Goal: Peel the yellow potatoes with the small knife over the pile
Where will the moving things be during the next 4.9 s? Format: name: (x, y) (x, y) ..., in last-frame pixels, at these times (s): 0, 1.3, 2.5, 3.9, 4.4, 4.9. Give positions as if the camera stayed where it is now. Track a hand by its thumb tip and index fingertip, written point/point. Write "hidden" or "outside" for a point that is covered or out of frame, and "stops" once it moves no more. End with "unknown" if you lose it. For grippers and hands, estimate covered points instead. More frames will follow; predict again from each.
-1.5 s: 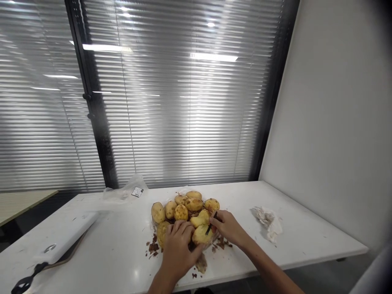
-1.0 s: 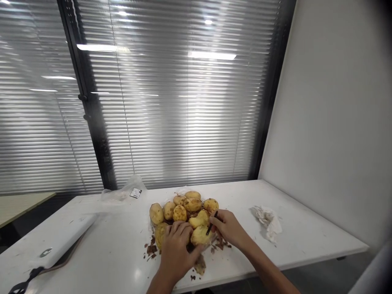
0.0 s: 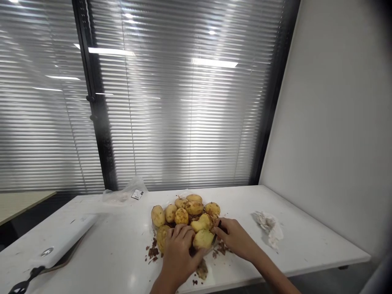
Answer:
right hand: (216, 227)/(218, 235) (214, 229)/(217, 237) (209, 233)/(221, 241) (211, 232)/(212, 240) (210, 229)/(216, 242) (209, 227)/(217, 245)

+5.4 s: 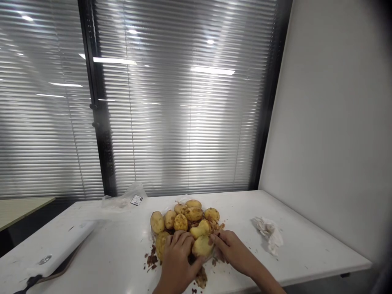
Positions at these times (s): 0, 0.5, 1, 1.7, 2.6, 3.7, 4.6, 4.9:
small black-handled knife: (215, 238) (213, 245) (217, 238) (217, 240) (219, 238) (213, 237) (218, 232) (220, 230)
right hand: (209, 233)/(213, 249) (208, 242)/(220, 262) (212, 224)/(215, 242) (217, 224)/(217, 239) (218, 224)/(218, 241) (213, 223)/(215, 241) (215, 219)/(218, 236) (215, 217)/(220, 232)

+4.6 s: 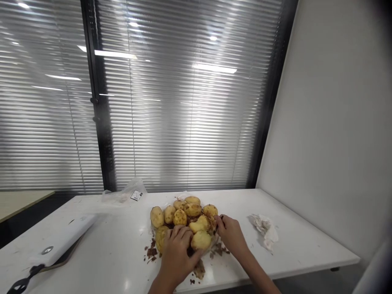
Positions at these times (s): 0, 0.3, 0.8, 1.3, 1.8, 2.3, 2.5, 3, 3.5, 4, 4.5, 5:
small black-handled knife: (216, 228) (218, 226) (201, 217) (203, 223) (203, 227) (203, 229) (202, 229) (207, 226) (208, 229) (209, 224) (209, 232) (209, 234)
right hand: (213, 215)/(216, 231) (213, 213)/(218, 228) (195, 207)/(200, 219) (201, 219)/(204, 225) (202, 219)/(204, 230) (201, 224)/(201, 229) (200, 225)/(206, 229) (204, 223)/(214, 225) (205, 224)/(216, 225) (210, 225)/(217, 224) (210, 229)/(216, 227) (209, 229)/(217, 226)

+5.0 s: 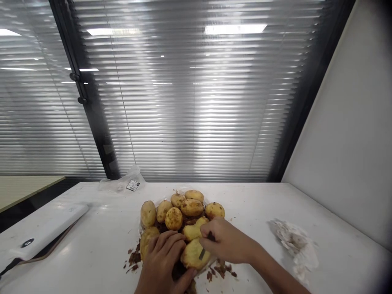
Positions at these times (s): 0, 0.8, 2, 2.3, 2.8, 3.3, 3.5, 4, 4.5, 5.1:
small black-handled knife: (205, 247) (207, 246) (209, 235) (209, 240) (208, 246) (207, 243) (207, 243) (209, 241) (208, 238) (210, 234)
right hand: (206, 239)/(217, 239) (208, 239)/(219, 240) (207, 229)/(219, 234) (207, 234)/(221, 237) (206, 240)/(220, 242) (207, 234)/(220, 236) (205, 234)/(219, 237) (210, 239)/(220, 239) (206, 231)/(220, 234) (209, 231)/(220, 233)

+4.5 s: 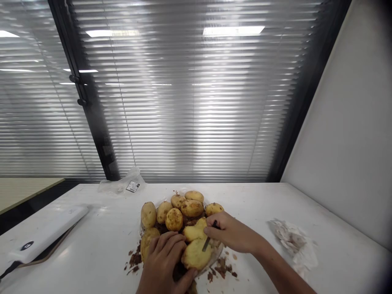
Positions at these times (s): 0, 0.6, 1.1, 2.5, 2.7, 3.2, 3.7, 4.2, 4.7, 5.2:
right hand: (206, 232)/(220, 235) (209, 232)/(220, 234) (208, 238)/(220, 237) (210, 240)/(221, 242) (213, 238)/(220, 240) (209, 238)/(221, 237) (213, 239)/(221, 239) (213, 237)/(223, 236) (211, 235)/(221, 237) (213, 234)/(223, 235)

